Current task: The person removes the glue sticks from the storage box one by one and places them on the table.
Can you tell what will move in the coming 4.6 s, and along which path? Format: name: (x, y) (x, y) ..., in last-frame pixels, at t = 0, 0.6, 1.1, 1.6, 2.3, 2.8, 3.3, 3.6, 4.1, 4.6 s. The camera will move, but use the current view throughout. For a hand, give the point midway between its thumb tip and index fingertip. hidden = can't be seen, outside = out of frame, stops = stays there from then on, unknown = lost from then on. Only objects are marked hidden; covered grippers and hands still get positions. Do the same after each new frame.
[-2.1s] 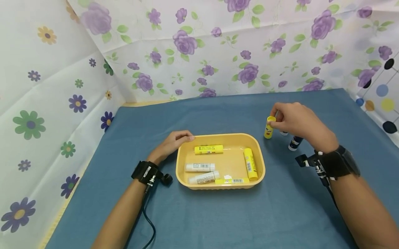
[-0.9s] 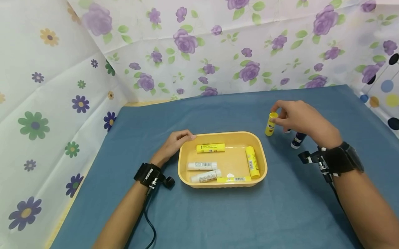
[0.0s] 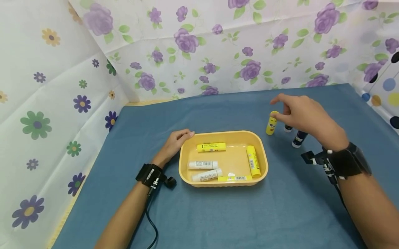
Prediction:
yellow glue stick: (234, 178) (234, 178) (234, 178) (234, 178) (227, 178) (228, 178) (230, 173) stops
right hand: (266, 112) (239, 134) (231, 156) (230, 169) (231, 177) (232, 177) (228, 172) stops

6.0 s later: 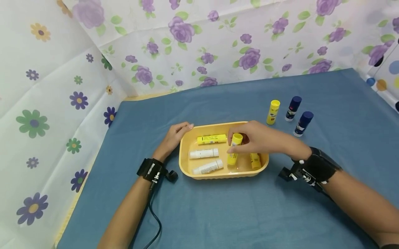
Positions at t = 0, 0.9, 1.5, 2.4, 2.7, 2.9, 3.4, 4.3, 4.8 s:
yellow glue stick: (234, 149) (274, 119) (280, 122) (275, 130) (273, 131) stops
right hand: (227, 148) (262, 118) (268, 121) (265, 129) (264, 130) (263, 130) (261, 132) stops

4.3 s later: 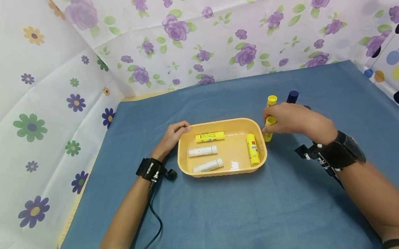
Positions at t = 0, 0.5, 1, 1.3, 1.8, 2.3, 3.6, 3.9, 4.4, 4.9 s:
right hand: (259, 129) (258, 130) (258, 131) (258, 131) (259, 130) (258, 131) (259, 130) (261, 125) (250, 123) (246, 130)

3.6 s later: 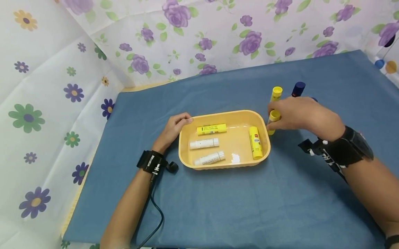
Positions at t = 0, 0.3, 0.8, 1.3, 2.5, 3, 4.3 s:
yellow glue stick: (211, 129) (211, 129) (211, 129) (211, 129) (211, 129) (206, 128) (158, 111)
yellow plastic storage box: (224, 140) (224, 140) (224, 140) (224, 140) (224, 140) (224, 140) (210, 138)
left hand: (191, 122) (191, 122) (191, 122) (191, 122) (193, 123) (195, 131) (154, 106)
right hand: (263, 124) (265, 118) (254, 117) (250, 124) (225, 138) (253, 148) (237, 129)

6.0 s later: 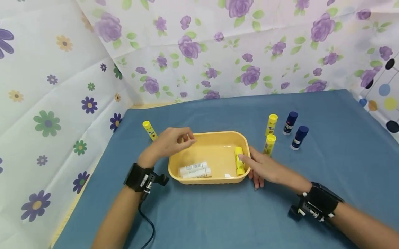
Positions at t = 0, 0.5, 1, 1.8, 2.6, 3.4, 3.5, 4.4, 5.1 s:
white glue stick: (193, 168) (193, 168) (193, 163) (200, 153) (205, 150) (205, 148) (205, 148) (207, 146) (202, 142)
left hand: (192, 141) (196, 154) (201, 163) (193, 161) (201, 157) (201, 154) (201, 154) (200, 153) (196, 148)

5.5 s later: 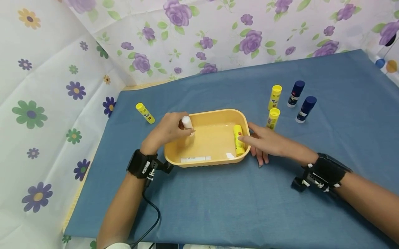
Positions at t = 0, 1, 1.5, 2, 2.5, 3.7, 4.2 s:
white glue stick: (188, 125) (190, 125) (180, 118) (158, 115) (144, 126) (148, 124) (148, 124)
left hand: (189, 129) (192, 130) (183, 124) (163, 121) (148, 131) (142, 126) (186, 131)

